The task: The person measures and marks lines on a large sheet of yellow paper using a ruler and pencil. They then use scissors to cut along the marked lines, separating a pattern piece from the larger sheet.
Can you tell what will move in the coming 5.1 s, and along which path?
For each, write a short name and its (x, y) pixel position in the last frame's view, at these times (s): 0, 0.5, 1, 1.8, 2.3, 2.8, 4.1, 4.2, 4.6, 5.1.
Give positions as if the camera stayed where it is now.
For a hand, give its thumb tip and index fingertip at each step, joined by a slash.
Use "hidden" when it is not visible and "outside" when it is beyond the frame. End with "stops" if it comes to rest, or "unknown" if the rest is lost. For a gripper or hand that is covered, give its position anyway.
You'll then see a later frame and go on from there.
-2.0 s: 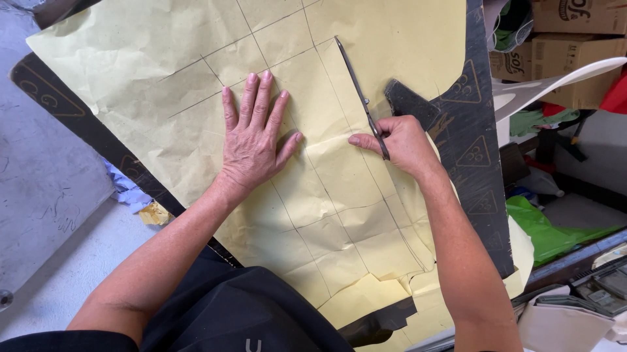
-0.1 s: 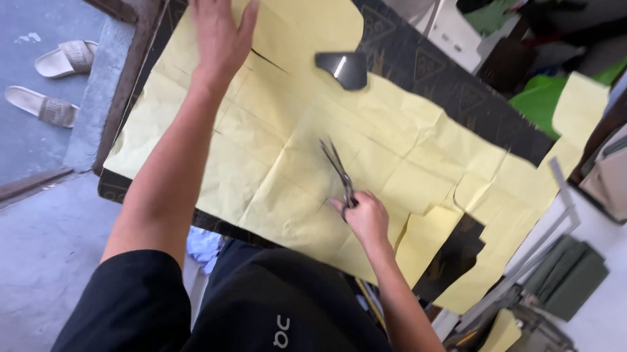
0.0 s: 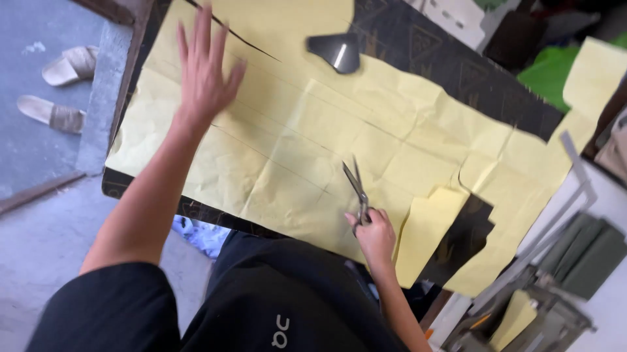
metal tailor scissors: (361, 198) (398, 248) (372, 222) stops
large yellow paper offcut: (431, 110) (431, 110) (431, 110) (441, 100) (462, 180) hidden (419, 282) (428, 276) (440, 249) (444, 296)
flat black pattern weight: (335, 51) (335, 51) (335, 51) (396, 17) (401, 53) hidden (390, 55) stops
left hand: (242, 58)/(227, 24) (279, 179)/(272, 155) (345, 103)/(333, 67) (407, 44)/(411, 11) (422, 73)/(424, 46) (546, 315)/(544, 284) (338, 49)/(349, 45) (348, 70)/(357, 58) (462, 314)/(468, 284) outside/(459, 310)
right hand: (347, 215)/(363, 217) (380, 259)/(391, 271) (363, 245)/(371, 255) (424, 111)/(439, 114) (486, 222)/(490, 230) unknown

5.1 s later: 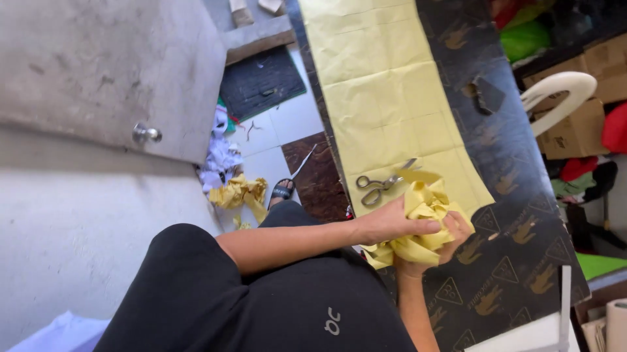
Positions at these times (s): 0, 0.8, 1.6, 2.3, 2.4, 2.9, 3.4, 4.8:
metal tailor scissors: (388, 182) (388, 182) (388, 181) (371, 199) (365, 201) (326, 143) (330, 94) (366, 81)
yellow paper pattern piece with pencil lines: (387, 103) (387, 103) (389, 95) (423, 166) (416, 168) stops
large yellow paper offcut: (421, 223) (189, 241) hidden hidden hidden hidden hidden hidden
left hand: (449, 231)/(445, 201) (226, 234)/(202, 222) (392, 113)/(412, 104) (415, 152)/(432, 147) (391, 116)/(410, 114) (354, 82)/(368, 75) (358, 77)/(373, 73) (358, 78)/(373, 73)
right hand: (396, 215)/(428, 189) (387, 244)/(394, 234) (368, 182)/(382, 187) (357, 203)/(353, 204) (349, 206)/(346, 208) (310, 145)/(301, 157) (311, 87)/(308, 98) (349, 71)/(342, 86)

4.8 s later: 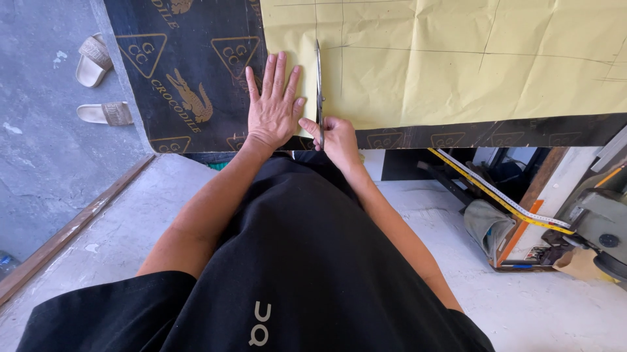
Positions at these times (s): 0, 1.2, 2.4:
metal tailor scissors: (319, 98) (316, 48) (355, 17)
left hand: (304, 98)/(299, 65) (303, 96)/(299, 65) (291, 96)/(289, 70)
right hand: (301, 122)/(321, 140) (296, 68)/(310, 93) (331, 49)/(346, 74)

